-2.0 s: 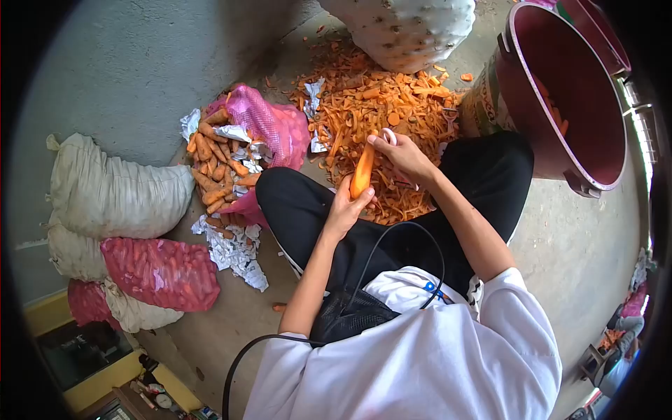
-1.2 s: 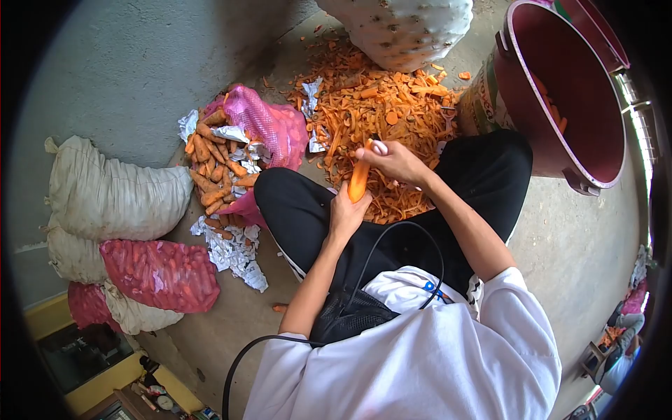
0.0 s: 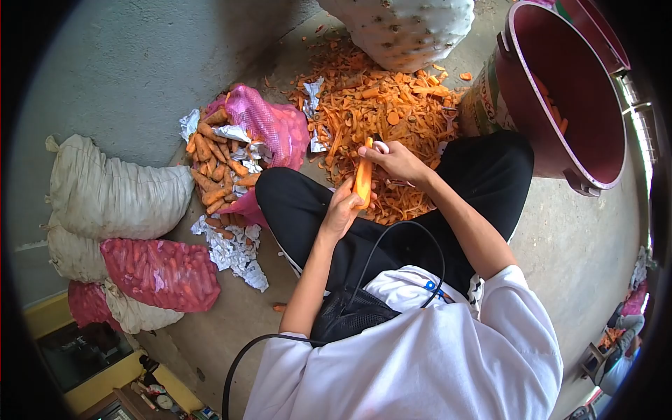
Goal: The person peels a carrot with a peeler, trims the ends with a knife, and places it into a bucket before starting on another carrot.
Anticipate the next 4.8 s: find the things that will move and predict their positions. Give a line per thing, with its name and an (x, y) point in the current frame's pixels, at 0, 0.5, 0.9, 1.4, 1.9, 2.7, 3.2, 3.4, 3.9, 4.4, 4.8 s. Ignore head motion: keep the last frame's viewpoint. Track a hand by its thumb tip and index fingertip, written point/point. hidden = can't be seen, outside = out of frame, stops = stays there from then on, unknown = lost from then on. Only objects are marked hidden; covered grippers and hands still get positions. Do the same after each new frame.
peeled carrot: (363, 176) (363, 174) (363, 169) (363, 168) (361, 167) (356, 149) (355, 145) (360, 148) (367, 147) (378, 144) (380, 147)
pink peeler: (381, 148) (382, 146) (386, 141) (388, 140) (383, 141) (392, 127) (397, 121) stops
knife with pink-red handle: hidden hidden hidden hidden hidden (388, 154) (388, 151) (388, 149) (381, 130) (375, 158) (382, 162)
left hand: (362, 199)/(370, 178) (362, 194)/(369, 176) (347, 177)/(361, 170) (355, 180)/(361, 168) (367, 182)/(354, 176) (365, 161)/(352, 166) (366, 157)/(355, 162) (363, 160)/(352, 161) (362, 163)/(354, 159) (369, 163)/(363, 161) (377, 171)/(374, 175)
right hand: (361, 151)/(374, 167) (363, 147)/(376, 165) (369, 142)/(374, 156) (368, 143)/(374, 153) (366, 145)/(380, 161) (397, 131)/(395, 138) (391, 158)/(394, 156) (394, 146)/(397, 144) (384, 143)/(391, 141) (383, 172)/(393, 172) (391, 172)/(395, 171)

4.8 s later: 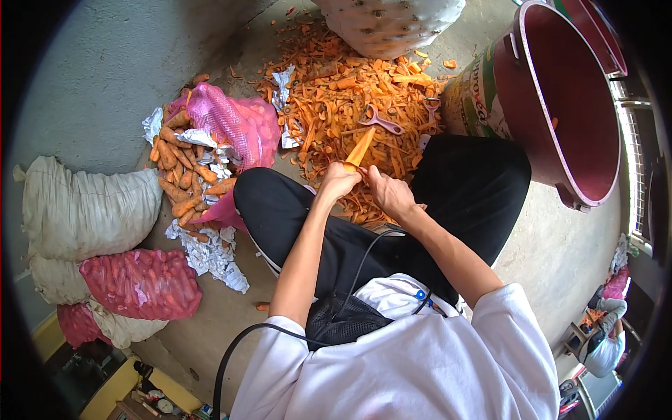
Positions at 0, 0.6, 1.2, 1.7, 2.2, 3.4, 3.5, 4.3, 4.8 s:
peeled carrot: (359, 150) (357, 150) (360, 145) (356, 154) (361, 108) hidden hidden (332, 127) (335, 131)
knife with pink-red handle: (363, 170) (362, 168) (364, 162) (382, 152) (391, 101) (370, 134) (369, 134) (363, 134) (372, 138)
left hand: (357, 177)/(353, 180) (354, 175)/(350, 177) (360, 167)/(355, 163) (376, 157)/(361, 151) (343, 125)/(343, 99) (342, 154)/(340, 156) (339, 156)/(337, 158) (330, 133)/(327, 122) (315, 132)/(329, 124)
right hand: (372, 179)/(377, 178) (370, 176)/(374, 176) (371, 171)/(374, 168) (381, 159)/(389, 155) (376, 92)/(374, 90) (360, 144)/(374, 149) (363, 146)/(373, 151) (353, 124)/(349, 133) (360, 132)/(354, 144)

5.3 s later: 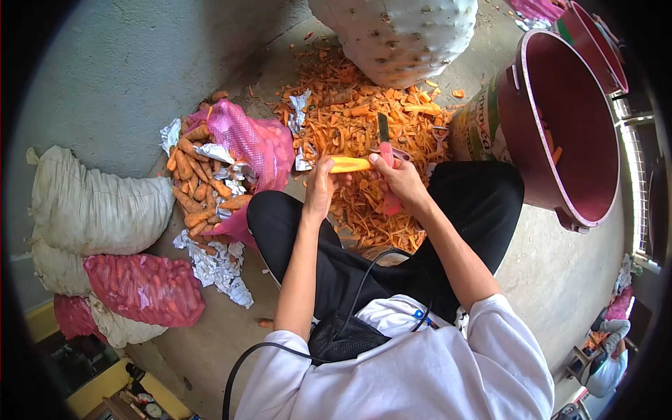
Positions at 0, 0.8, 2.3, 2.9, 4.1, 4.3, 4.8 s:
peeled carrot: (349, 165) (354, 170) (354, 171) (354, 165) (440, 137) (543, 116) hidden
knife with pink-red handle: (386, 157) (372, 160) (408, 163) (398, 159) (477, 138) (580, 140) (501, 120)
left hand: (328, 159)/(342, 158) (338, 163)/(340, 177) (345, 160)/(358, 167) (346, 158)/(361, 158) (368, 150)/(345, 146) (337, 152)/(336, 149) (201, 206)/(205, 204)
right hand: (373, 157)/(373, 172) (371, 171)/(380, 174) (404, 164)/(406, 162) (392, 164)/(402, 161) (451, 134)/(442, 121) (560, 114)/(549, 101) (483, 117)/(495, 101)

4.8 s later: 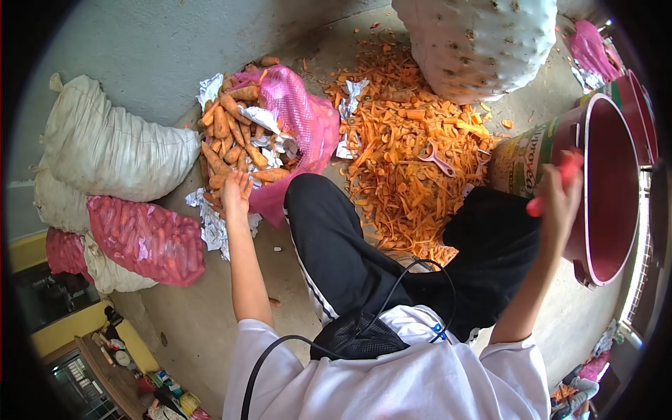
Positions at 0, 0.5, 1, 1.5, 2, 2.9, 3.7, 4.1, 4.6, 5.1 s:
knife with pink-red handle: (562, 173) (436, 178) (434, 182) (430, 182) (434, 165) (423, 183) (422, 200) (434, 210) (430, 189) (427, 201)
thick unpeeled carrot: hidden (221, 196) (232, 183) (242, 177) (294, 149) (400, 181) (407, 186) (395, 179) (406, 186) (404, 183)
left hand: (234, 170)/(238, 168) (222, 188)/(209, 190) (220, 171)/(215, 183) (220, 169)/(225, 174) (265, 128)/(278, 128) (406, 189)/(394, 168) (408, 192)/(398, 179) (404, 187)/(392, 168) (405, 194)/(400, 176) (403, 197)/(401, 183)
right hand: (549, 166)/(560, 153) (443, 185)/(441, 174) (440, 188)/(441, 180) (439, 191)/(437, 181) (435, 179)/(436, 171) (401, 201)/(426, 198) (400, 198)/(422, 208) (441, 168)/(412, 195) (404, 199)/(431, 198) (402, 197)/(424, 205)

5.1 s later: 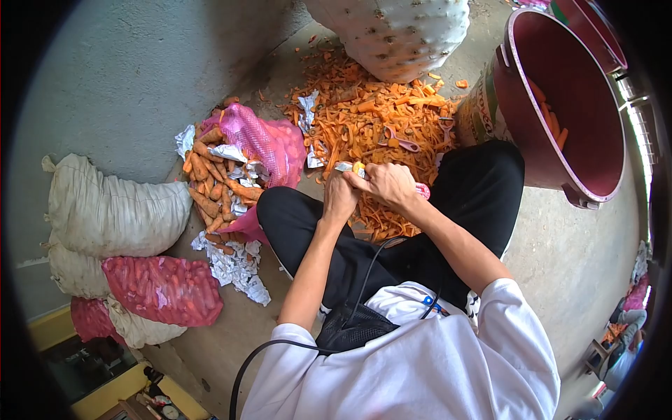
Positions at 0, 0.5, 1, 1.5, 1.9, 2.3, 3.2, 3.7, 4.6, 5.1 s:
knife with pink-red handle: (376, 176) (386, 166) (383, 163) (396, 158) (390, 162) (389, 163) (377, 165) (369, 168) stops
thick unpeeled carrot: (357, 169) (334, 168) (344, 168) (357, 165) (358, 169) (358, 175) (351, 160) (355, 160) stops
left hand: (360, 182)/(354, 170) (353, 165)/(333, 161) (324, 158)/(333, 162) (350, 169)/(348, 166) (335, 164)/(345, 172) (341, 168)/(349, 178) (352, 172)/(338, 160) (356, 176)/(341, 167) (359, 172)/(343, 165) (362, 177)/(349, 172)
right hand: (348, 179)/(378, 182) (370, 144)/(375, 146) (363, 158)/(368, 166) (378, 146)/(382, 158) (371, 147)/(382, 168) (370, 153)/(376, 170) (375, 171)/(383, 171) (370, 176)/(381, 179) (368, 181)/(378, 181) (368, 182)/(378, 182)

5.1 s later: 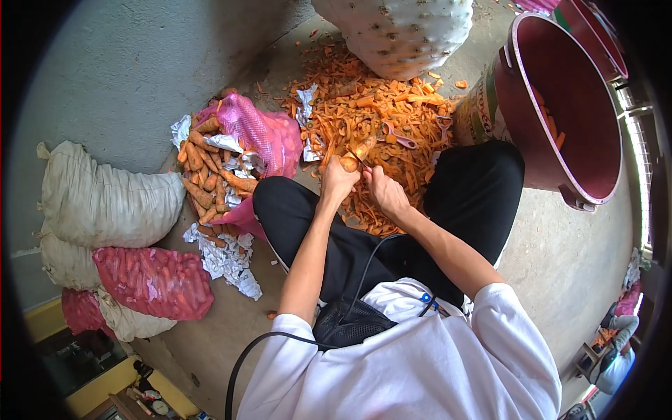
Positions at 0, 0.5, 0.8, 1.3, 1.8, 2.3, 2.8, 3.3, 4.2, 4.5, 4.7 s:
pink peeler: (399, 139) (399, 139) (399, 139) (399, 139) (399, 139) (399, 139) (399, 139) (393, 134) (381, 116) (394, 152) (393, 148)
knife with pink-red handle: (365, 166) (364, 167) (364, 172) (373, 183) (381, 192) (383, 160) (388, 160) (388, 160) (388, 161) (388, 161) hidden
thick unpeeled carrot: (356, 155) (357, 157) (358, 160) (352, 149) (312, 152) (316, 153) (325, 146) (333, 136) (346, 179) (362, 188) (364, 189)
left hand: (360, 171)/(346, 166) (360, 174)/(349, 168) (359, 174)/(350, 168) (358, 155)/(362, 162) (320, 148)/(320, 148) (321, 152)/(325, 152) (339, 148)/(328, 139) (344, 141)/(336, 129) (326, 164)/(349, 164) (342, 172)/(367, 176) (342, 171)/(370, 178)
right hand: (366, 175)/(375, 176) (364, 176)/(373, 176) (365, 179)/(373, 178) (361, 164)/(368, 162) (384, 203)/(388, 175) (382, 165)/(387, 170) (391, 160)/(394, 160) (398, 140)/(400, 137) (399, 95)/(395, 96) (397, 116)/(395, 124) (395, 107)/(386, 118)

